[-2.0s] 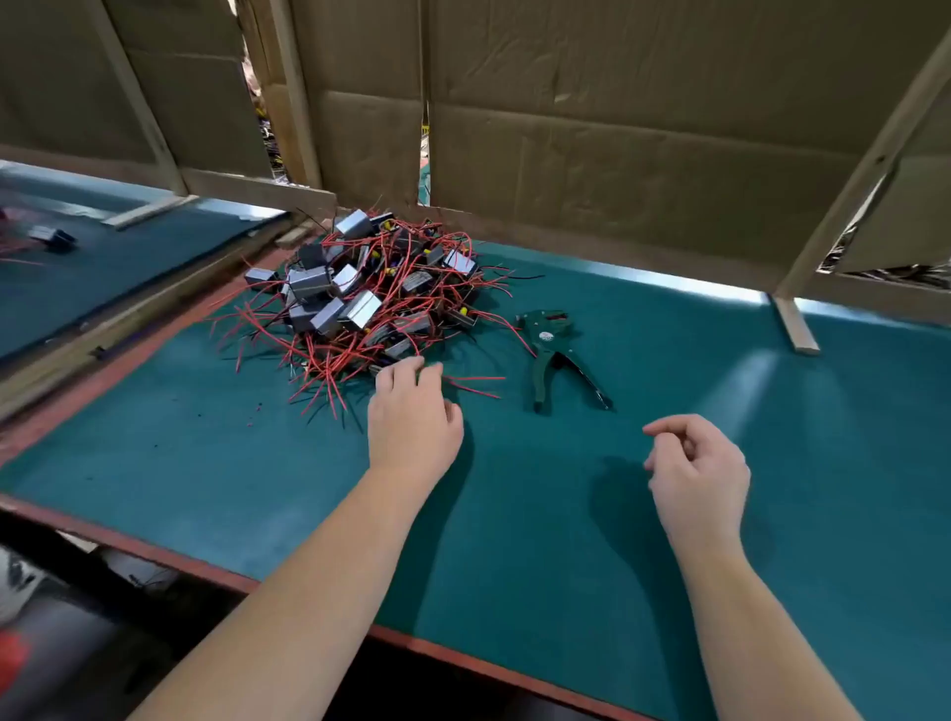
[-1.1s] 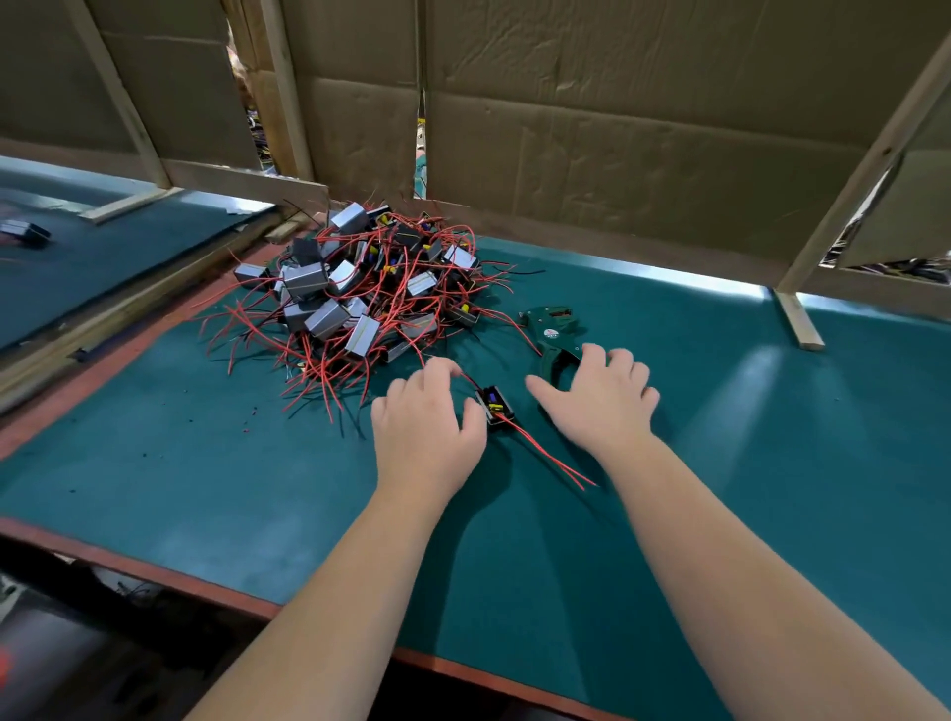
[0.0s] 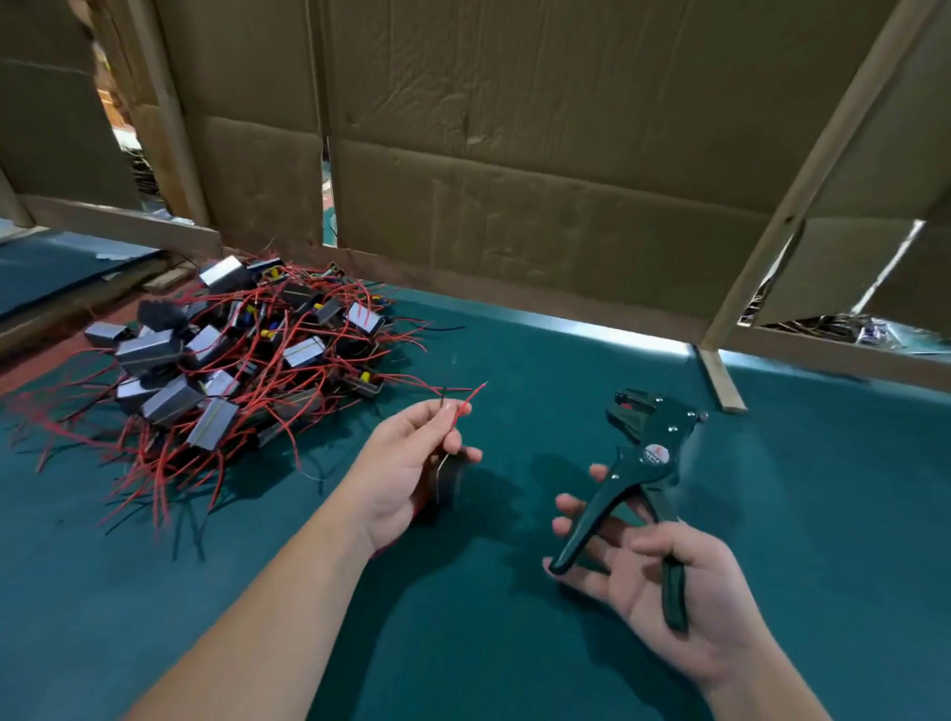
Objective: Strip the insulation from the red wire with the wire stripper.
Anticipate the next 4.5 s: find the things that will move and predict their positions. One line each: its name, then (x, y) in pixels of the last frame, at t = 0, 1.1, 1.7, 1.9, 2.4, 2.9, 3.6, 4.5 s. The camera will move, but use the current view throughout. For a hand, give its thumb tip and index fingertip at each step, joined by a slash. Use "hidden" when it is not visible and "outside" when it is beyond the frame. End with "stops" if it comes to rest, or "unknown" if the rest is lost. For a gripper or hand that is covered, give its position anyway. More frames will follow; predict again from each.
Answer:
green wire stripper: (649, 467) (574, 513) (563, 519) (566, 521) (562, 518) (560, 512) (560, 503) (551, 518)
small gray module with red and black wires: (443, 479) (425, 500) (445, 508) (442, 506) (444, 499) (440, 499) hidden hidden
left hand: (456, 407)/(466, 414) (475, 426)/(473, 436) (494, 426)/(480, 451) (488, 431)/(480, 449) (486, 429)/(482, 450) (456, 408)/(497, 430) (483, 437)/(489, 447) (478, 434)/(483, 442)
right hand: (627, 559)/(579, 478) (562, 584)/(499, 536) (550, 592)/(497, 556) (548, 576)/(502, 565) (549, 573)/(503, 565) (553, 556)/(514, 567) (569, 550)/(492, 538) (547, 576)/(483, 561)

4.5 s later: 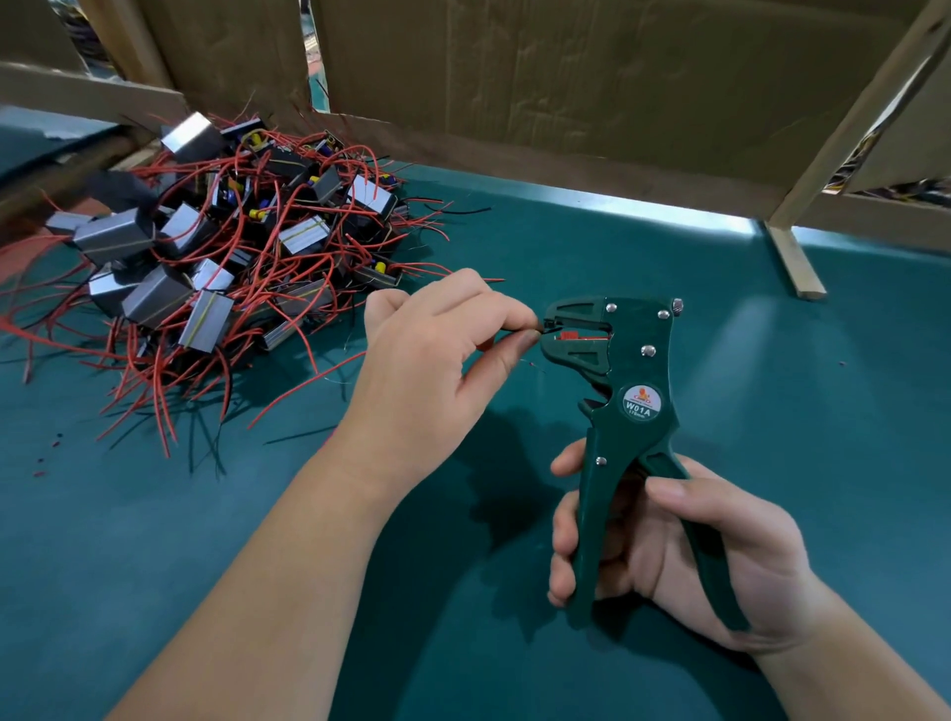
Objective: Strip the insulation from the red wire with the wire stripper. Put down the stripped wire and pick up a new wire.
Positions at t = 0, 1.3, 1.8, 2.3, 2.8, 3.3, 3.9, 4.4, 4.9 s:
green wire stripper: (636, 416) (668, 381) (757, 352) (800, 346) (870, 328) (760, 349) (749, 351) (682, 376) (695, 371)
small gray module with red and black wires: hidden (479, 401) (708, 345) (761, 366) (812, 386) (861, 405) stops
small gray module with red and black wires: (205, 321) (205, 321) (205, 321) (205, 321) (205, 321) (227, 317) (561, 356) (568, 347) (594, 430)
left hand: (531, 321)/(536, 330) (475, 301)/(477, 271) (443, 332)/(443, 271) (422, 357)/(394, 302) (408, 338)/(405, 265) (352, 310)/(347, 290) (516, 311)/(494, 225) (549, 340)/(494, 263) (589, 403)/(618, 311)
right hand: (636, 485)/(545, 466) (659, 464)/(555, 408) (692, 414)/(667, 375) (754, 398)/(740, 379) (825, 384)/(782, 328) (731, 420)/(687, 370) (757, 431)/(634, 359) (717, 449)/(560, 399) (716, 405)/(576, 379)

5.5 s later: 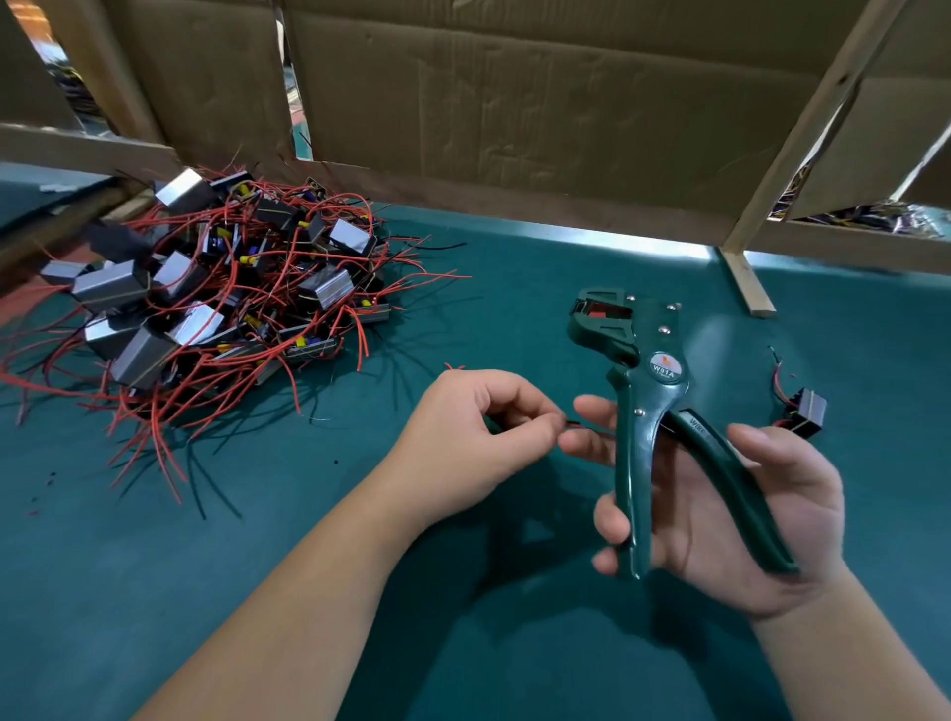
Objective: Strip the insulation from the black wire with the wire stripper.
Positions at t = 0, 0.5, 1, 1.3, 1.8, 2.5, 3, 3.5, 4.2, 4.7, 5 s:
green wire stripper: (658, 384) (678, 377) (612, 413) (609, 407) (610, 426) (610, 428) (614, 403) (594, 424) (595, 429) (600, 428) (608, 421)
small gray module with red and black wires: (514, 425) (489, 410) (472, 394) (466, 411) hidden hidden hidden hidden hidden hidden hidden
left hand: (560, 418)/(564, 433) (502, 351)/(511, 359) (506, 344)/(516, 343) (524, 356)/(518, 362) (513, 350)/(517, 361) (507, 355)/(513, 356) (499, 364)/(501, 365) (496, 349)/(502, 350) (503, 352)/(511, 354) (506, 351)/(510, 359) (496, 346)/(514, 327)
right hand: (672, 413)/(560, 400) (686, 409)/(577, 393) (622, 481)/(532, 445) (605, 489)/(530, 443) (609, 503)/(530, 467) (603, 474)/(541, 484) (620, 433)/(541, 448) (584, 493)/(516, 474) (582, 490)/(527, 482) (587, 491)/(531, 482) (606, 461)/(551, 487)

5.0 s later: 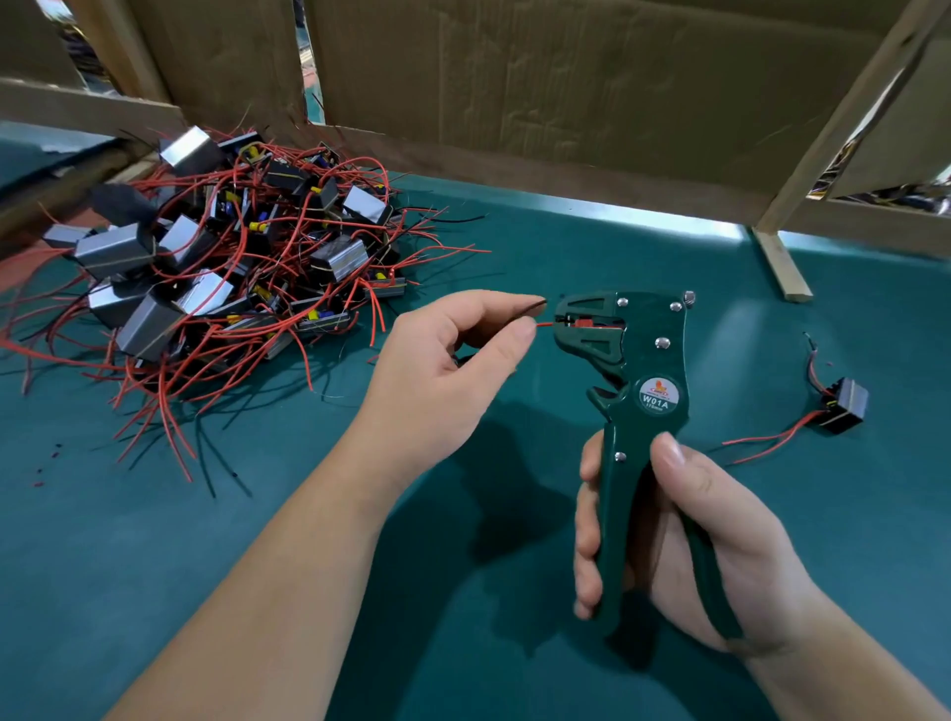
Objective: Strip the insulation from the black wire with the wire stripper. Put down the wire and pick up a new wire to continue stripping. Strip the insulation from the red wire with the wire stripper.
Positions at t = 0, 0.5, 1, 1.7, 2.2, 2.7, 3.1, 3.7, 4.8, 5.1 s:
green wire stripper: (652, 409) (677, 376) (743, 357) (814, 356) (757, 349) (736, 353) (722, 354) (731, 354) (662, 377) (659, 384)
small gray module with red and black wires: hidden (553, 393) (644, 353) (740, 353) (800, 353) stops
small gray module with red and black wires: (343, 257) (343, 257) (343, 257) (335, 257) (434, 331) (458, 344) (463, 339) (530, 432) (493, 410) (487, 411)
left hand: (525, 324)/(546, 303) (567, 370)/(604, 349) (518, 408)/(599, 408) (377, 335)/(361, 263) (540, 393)/(554, 372) (425, 311)/(443, 281) (481, 365)/(500, 345) (494, 342)/(482, 375) (554, 343)/(557, 333) (543, 331)/(548, 326)
right hand: (653, 452)/(583, 477) (716, 378)/(577, 367) (714, 392)/(643, 345) (741, 364)/(752, 366) (700, 388)/(688, 375) (702, 400)/(659, 342) (686, 404)/(650, 346) (704, 402)/(651, 343) (656, 442)/(562, 399) (651, 448)/(558, 409)

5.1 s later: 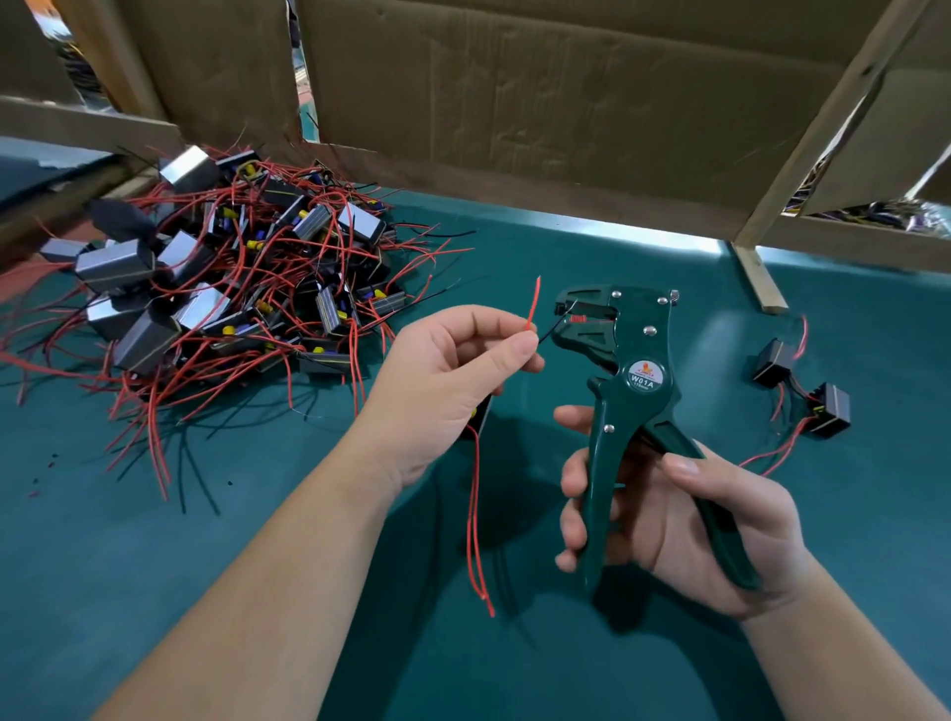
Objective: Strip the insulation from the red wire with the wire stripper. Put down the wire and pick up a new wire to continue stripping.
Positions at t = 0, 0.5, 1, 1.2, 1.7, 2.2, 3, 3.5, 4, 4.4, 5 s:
green wire stripper: (639, 391) (638, 411) (641, 415) (642, 417) (646, 396) (629, 396) (632, 423) (630, 428) (668, 391) (590, 417) (789, 374)
small gray module with red and black wires: (477, 418) (469, 417) (461, 415) (465, 417) (452, 402) hidden hidden hidden hidden (528, 407) hidden
left hand: (530, 342)/(535, 337) (529, 340)/(535, 346) (530, 337)/(538, 336) (541, 340)/(538, 350) (478, 307)/(482, 284) (499, 337)/(517, 345) (522, 333)/(536, 336) (521, 338)/(534, 343) (491, 337)/(506, 311) (446, 302)/(486, 281) (424, 372)/(389, 318)
right hand: (631, 452)/(545, 417) (629, 473)/(550, 455) (631, 461)/(553, 466) (642, 449)/(562, 466) (672, 421)/(570, 435) (652, 401)/(554, 390) (638, 433)/(546, 465) (642, 435)/(556, 478) (672, 390)/(581, 416) (596, 468)/(489, 438) (718, 388)/(717, 371)

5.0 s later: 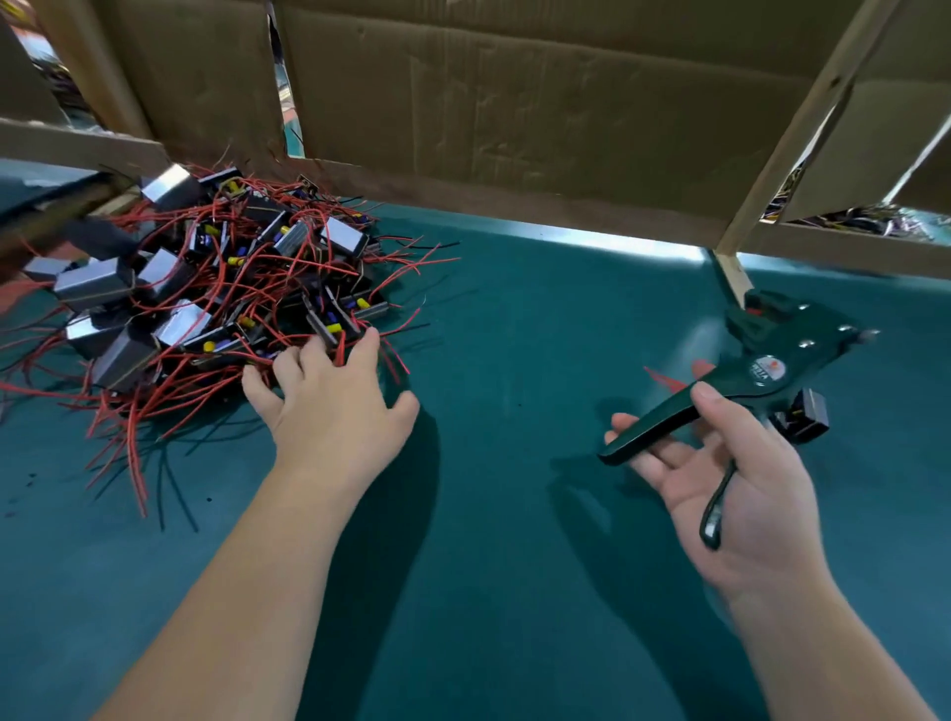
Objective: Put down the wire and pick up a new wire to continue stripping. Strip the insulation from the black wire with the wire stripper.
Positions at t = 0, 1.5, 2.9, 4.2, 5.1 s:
green wire stripper: (758, 381) (592, 423) (617, 407) (594, 432) (583, 439)
small gray module with red and black wires: hidden (512, 445) (470, 474) hidden hidden
left hand: (407, 384)/(371, 331) (513, 348)/(538, 350) (542, 412)/(544, 405) (488, 354)/(506, 349) (488, 359)/(487, 364)
right hand: (689, 396)/(690, 379) (572, 502)/(498, 424) (603, 456)/(523, 413) (546, 467)/(542, 493) (572, 496)/(505, 473)

